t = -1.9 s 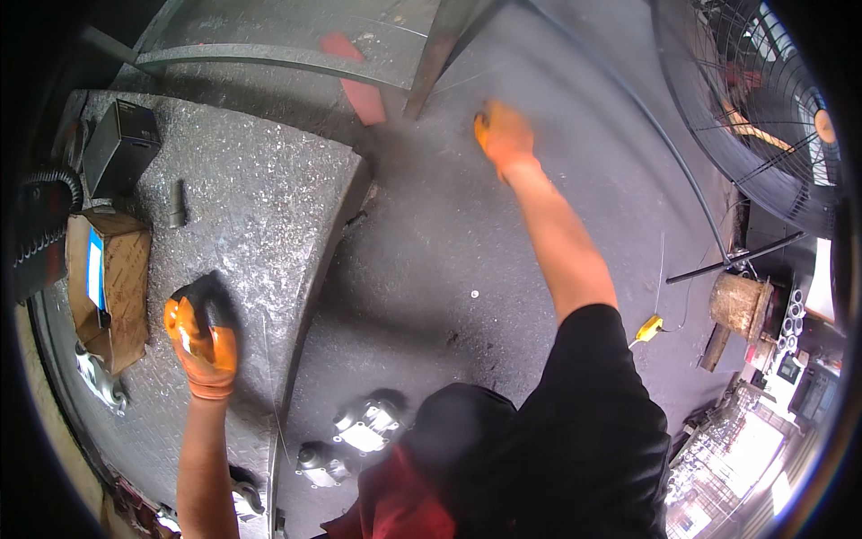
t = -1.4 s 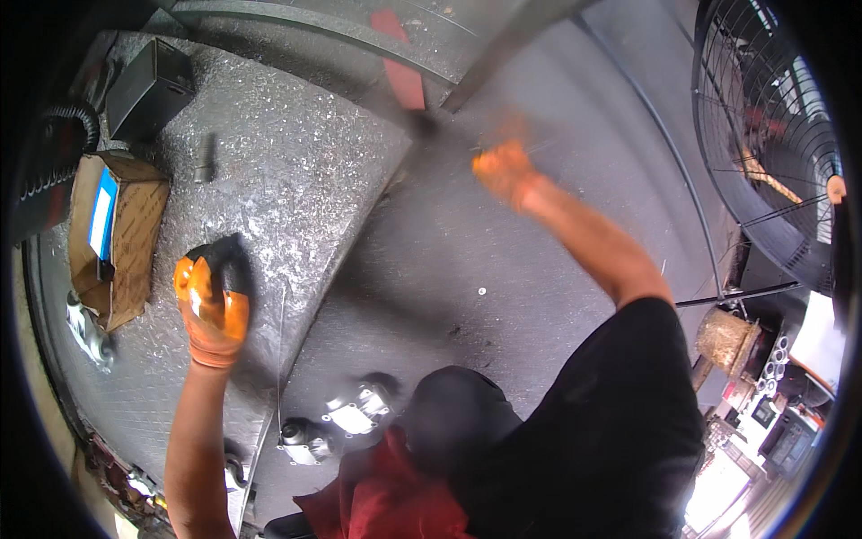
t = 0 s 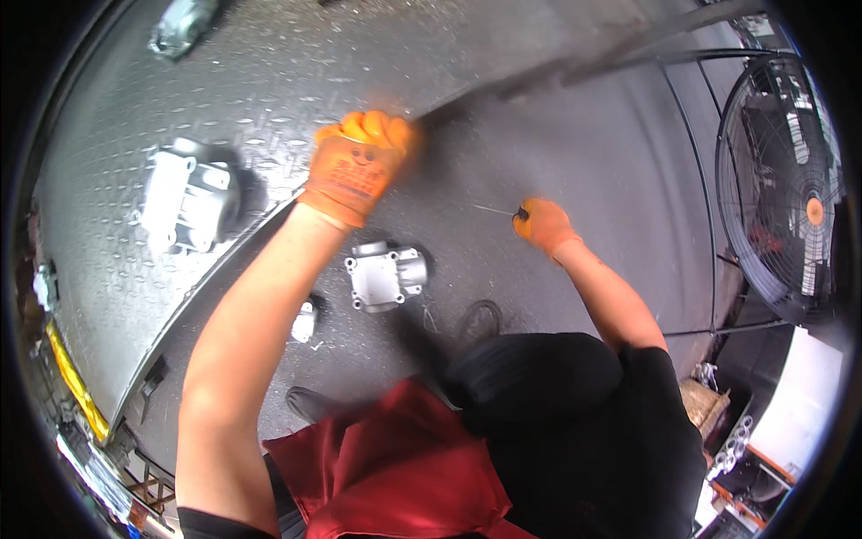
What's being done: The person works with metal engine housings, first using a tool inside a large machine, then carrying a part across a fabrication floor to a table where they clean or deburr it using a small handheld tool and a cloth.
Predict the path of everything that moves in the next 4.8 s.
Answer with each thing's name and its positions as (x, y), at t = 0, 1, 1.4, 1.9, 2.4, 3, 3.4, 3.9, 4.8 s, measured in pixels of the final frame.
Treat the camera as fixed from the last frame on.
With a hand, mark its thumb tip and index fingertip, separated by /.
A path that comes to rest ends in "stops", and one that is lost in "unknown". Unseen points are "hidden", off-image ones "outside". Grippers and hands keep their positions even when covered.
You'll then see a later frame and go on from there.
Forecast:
silver cast metal housing: (189, 199) (189, 199) (189, 199) (189, 199) (189, 199) (189, 199) (189, 199) (207, 191) (203, 243)
thin metal wires: (501, 210) (541, 269) (516, 259) (516, 215) (489, 213) (284, 207) (179, 243) (180, 240) (181, 235)
left hand: (376, 142)/(383, 133) (443, 227)/(447, 205) (472, 216)/(485, 211) (479, 238)/(478, 224) (405, 220)/(415, 198) (184, 234)/(197, 188) (180, 278)/(172, 235) (155, 208)/(155, 197) (179, 241)/(152, 227)
right hand: (519, 216)/(524, 212) (533, 292)/(532, 302) (508, 254)/(508, 274) (503, 221)/(501, 229) (427, 262)/(429, 253) (277, 314)/(250, 165) (158, 304)/(154, 245) (251, 123)/(240, 117) (203, 272)/(205, 257)

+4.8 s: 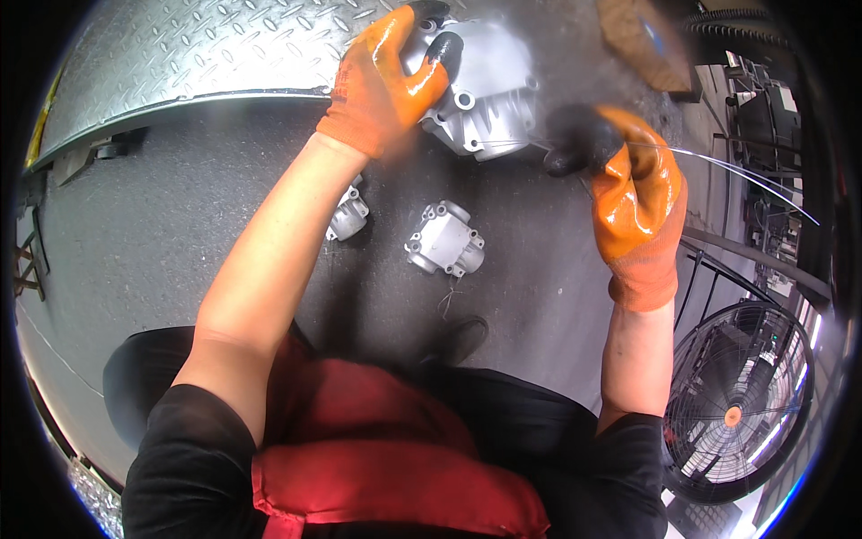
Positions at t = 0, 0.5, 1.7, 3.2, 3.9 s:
silver cast metal housing: (481, 84) (481, 84) (458, 79) (470, 84) (450, 77)
thin metal wires: (673, 151) (657, 108) (641, 101) (620, 94) (557, 93)
left hand: (445, 49)/(440, 9) (441, 51)/(435, 11) (474, 192)/(473, 164) (467, 93)/(466, 9) (456, 158)/(464, 153)
right hand: (595, 141)/(578, 127) (585, 123)/(577, 106) (558, 124)/(549, 114) (552, 121)/(546, 103) (520, 118)/(511, 112)

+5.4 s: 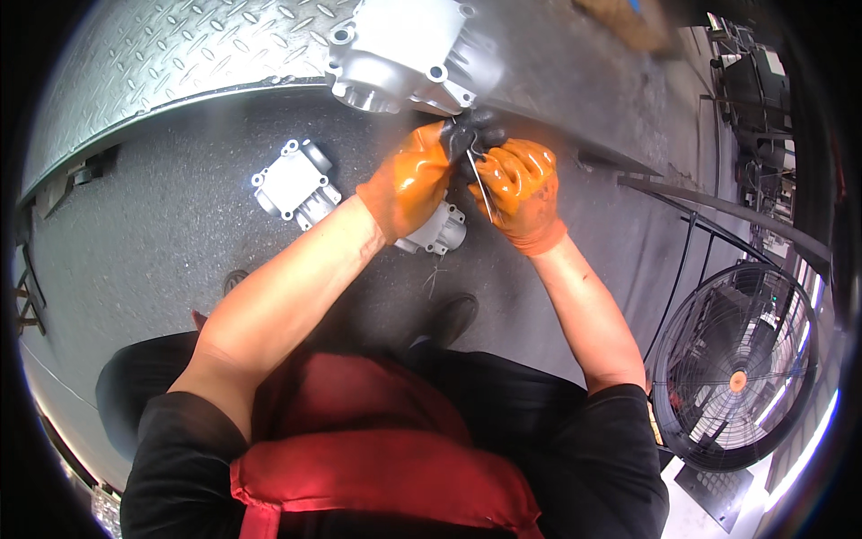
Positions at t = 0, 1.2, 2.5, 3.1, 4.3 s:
thin metal wires: (475, 168) (484, 145) (489, 132) (500, 138) (496, 147)
left hand: (470, 140)/(490, 131) (477, 136)/(485, 138) (469, 131)/(475, 128) stops
right hand: (472, 185)/(479, 163) (500, 160)/(504, 147) (508, 141)/(515, 137) (502, 148)/(506, 142) (519, 167)/(518, 134)

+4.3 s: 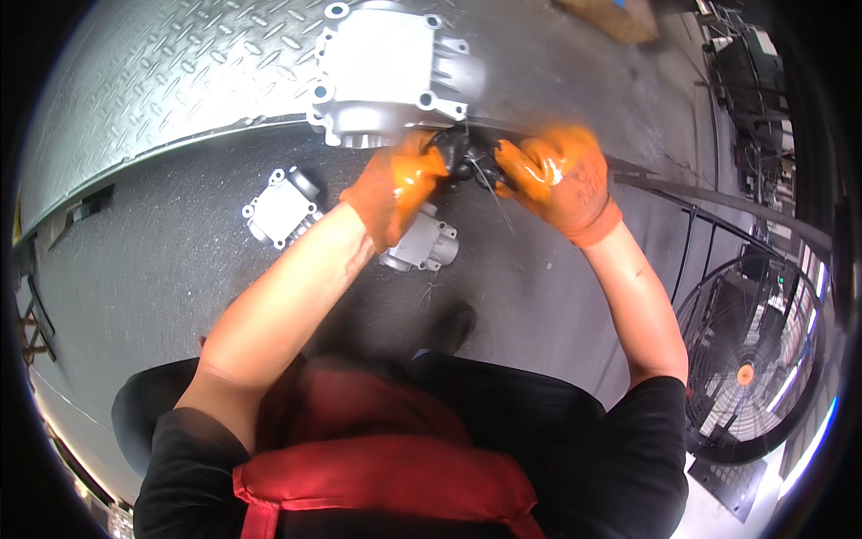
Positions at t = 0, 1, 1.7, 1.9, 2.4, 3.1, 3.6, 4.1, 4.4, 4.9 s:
silver cast metal housing: (387, 71) (387, 71) (397, 84) (491, 190) (495, 226) (506, 223) stops
silver cast metal housing: hidden hidden outside outside outside outside (499, 37) stops
thin metal wires: (475, 164) (464, 138) (512, 237) (520, 257) hidden hidden hidden hidden (521, 251) (521, 251)
left hand: (444, 160)/(452, 140) (454, 157)/(464, 139) (367, 99)/(360, 59) (488, 213)/(478, 167) (519, 139)/(532, 112) outside (379, 39)/(397, 29) outside outside outside
right hand: (501, 182)/(496, 150) (485, 168)/(493, 146) (459, 110)/(468, 101) (528, 206)/(510, 188) (520, 239)/(521, 233) outside (510, 63)/(538, 73) (542, 248)/(546, 236) (543, 344)/(550, 352) (560, 374)/(560, 390)

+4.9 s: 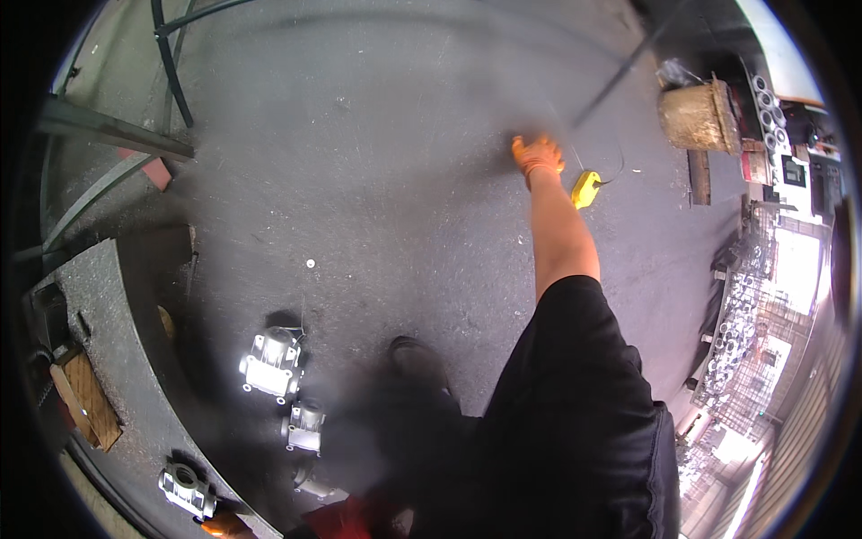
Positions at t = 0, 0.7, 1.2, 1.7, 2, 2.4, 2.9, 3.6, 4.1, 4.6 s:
left hand: (203, 498)/(196, 497) (177, 470)/(173, 473) (208, 498)/(200, 497) (211, 519)/(199, 509) outside outside outside outside outside outside
right hand: (518, 139)/(548, 133) (531, 161)/(538, 156) (319, 225)/(317, 205) (295, 258)/(303, 245) (306, 233)/(313, 219) (300, 199)/(299, 183) (274, 258)/(279, 242) (267, 333)/(263, 317) (281, 409)/(273, 393) (290, 425)/(278, 410)

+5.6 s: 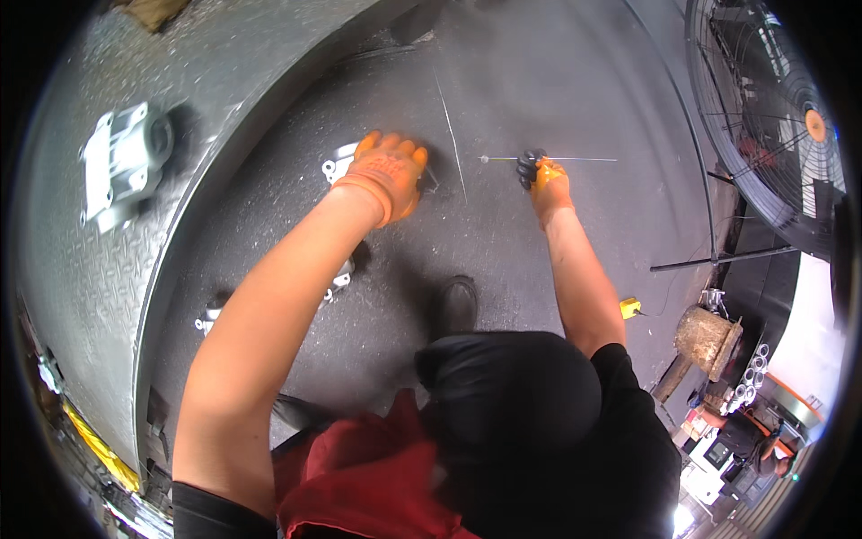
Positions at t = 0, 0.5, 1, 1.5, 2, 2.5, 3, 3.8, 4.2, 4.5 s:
silver cast metal housing: (125, 164) (125, 164) (125, 164) (125, 164) (125, 164) (125, 164) (125, 164) (109, 178) (153, 126) (172, 178)
thin metal wires: (545, 159) (474, 147) (529, 152) (509, 147) (471, 142) (514, 111) (442, 97) (233, 34) (175, 32) (233, 79)
left hand: (410, 191)/(416, 156) (428, 176)/(424, 156) (427, 167)/(431, 156) (427, 171)/(428, 154) (431, 171)/(428, 149) (461, 152)/(458, 144) (240, 165)/(310, 129) (132, 212)/(77, 199) (159, 186)/(122, 168) (182, 237)/(131, 213)
right hand: (540, 156)/(533, 152) (474, 145)/(469, 145) (519, 153)/(515, 149) (503, 147)/(499, 144) (474, 138)/(464, 140) (489, 125)/(481, 117) (389, 117)/(369, 110) (83, 130)/(100, 119) (175, 33)/(183, 24) (210, 92)/(216, 84)

